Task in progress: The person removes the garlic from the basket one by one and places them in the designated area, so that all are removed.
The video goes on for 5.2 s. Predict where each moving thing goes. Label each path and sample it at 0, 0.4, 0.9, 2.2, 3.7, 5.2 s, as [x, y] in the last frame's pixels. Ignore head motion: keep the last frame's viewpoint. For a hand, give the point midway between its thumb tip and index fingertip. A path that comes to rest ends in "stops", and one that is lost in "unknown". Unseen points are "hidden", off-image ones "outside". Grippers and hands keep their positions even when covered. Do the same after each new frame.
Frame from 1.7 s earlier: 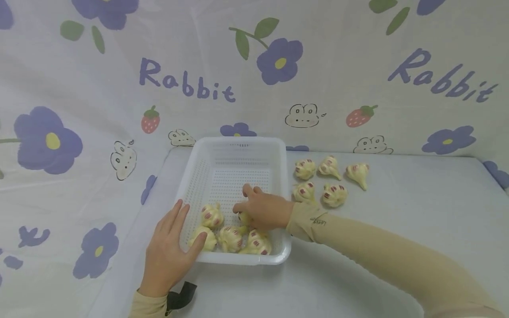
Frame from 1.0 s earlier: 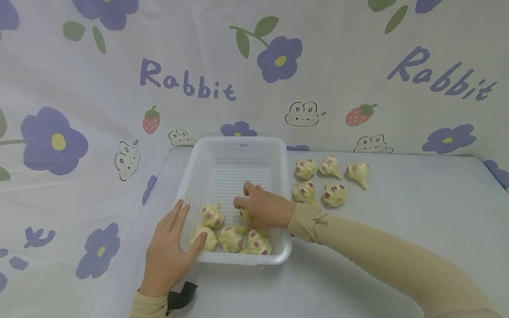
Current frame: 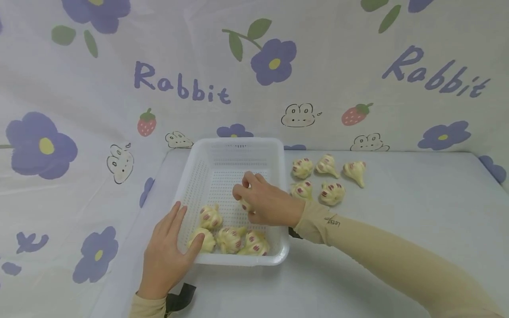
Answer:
garlic bulb with purple marks: [248, 203] [256, 201] [278, 194] [367, 185] [360, 199] hidden
right hand: [250, 202] [257, 200] [277, 195] [355, 186] [350, 199] [319, 195]

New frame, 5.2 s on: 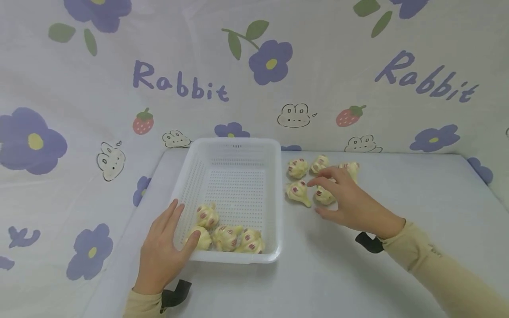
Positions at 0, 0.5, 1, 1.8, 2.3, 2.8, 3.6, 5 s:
garlic bulb with purple marks: [251, 242] [251, 242] [251, 242] [251, 242] [244, 242] [244, 243] [244, 243] [255, 218]
right hand: [313, 194] [287, 206] [260, 218] [247, 232] [246, 235] [246, 235] [248, 237] [258, 214]

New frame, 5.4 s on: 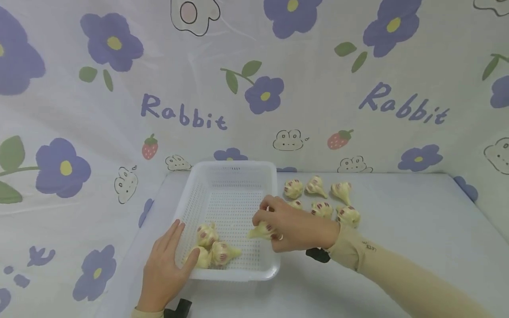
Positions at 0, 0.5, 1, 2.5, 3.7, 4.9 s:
garlic bulb with purple marks: [265, 230] [292, 225] [303, 231] [294, 242] [288, 233] [288, 233]
right hand: [269, 226] [292, 222] [301, 227] [295, 233] [282, 214] [223, 218]

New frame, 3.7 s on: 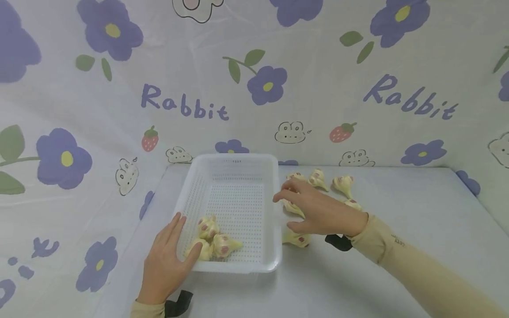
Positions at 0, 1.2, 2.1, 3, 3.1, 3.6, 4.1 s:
right hand: [284, 208] [224, 211] [207, 217] [209, 226] stops

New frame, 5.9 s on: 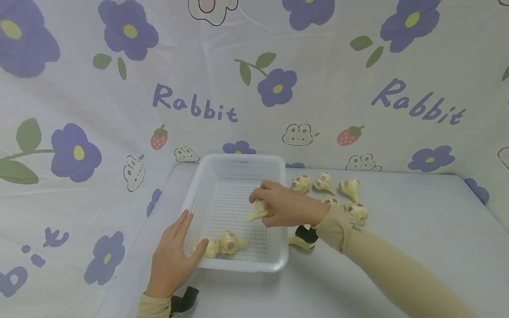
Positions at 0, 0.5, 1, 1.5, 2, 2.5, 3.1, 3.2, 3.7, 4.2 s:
garlic bulb with purple marks: [261, 209] [278, 210] [308, 211] [325, 216] [337, 224] [333, 234] [331, 235] [331, 236] [336, 232] [336, 232]
right hand: [262, 206] [276, 207] [303, 208] [319, 212] [327, 220] [326, 227] [325, 229] [325, 228] [327, 222] [327, 209]

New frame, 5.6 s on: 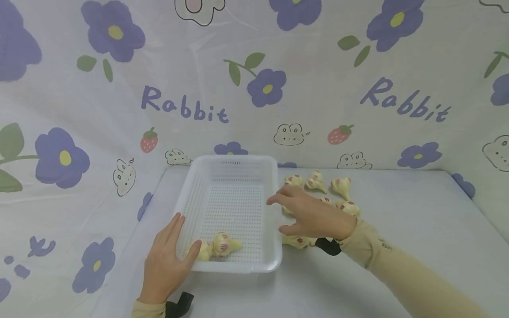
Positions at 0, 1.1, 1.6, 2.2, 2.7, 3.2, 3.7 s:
right hand: [277, 212] [240, 218] [223, 225] [216, 234] [216, 240] [219, 243] [222, 244]

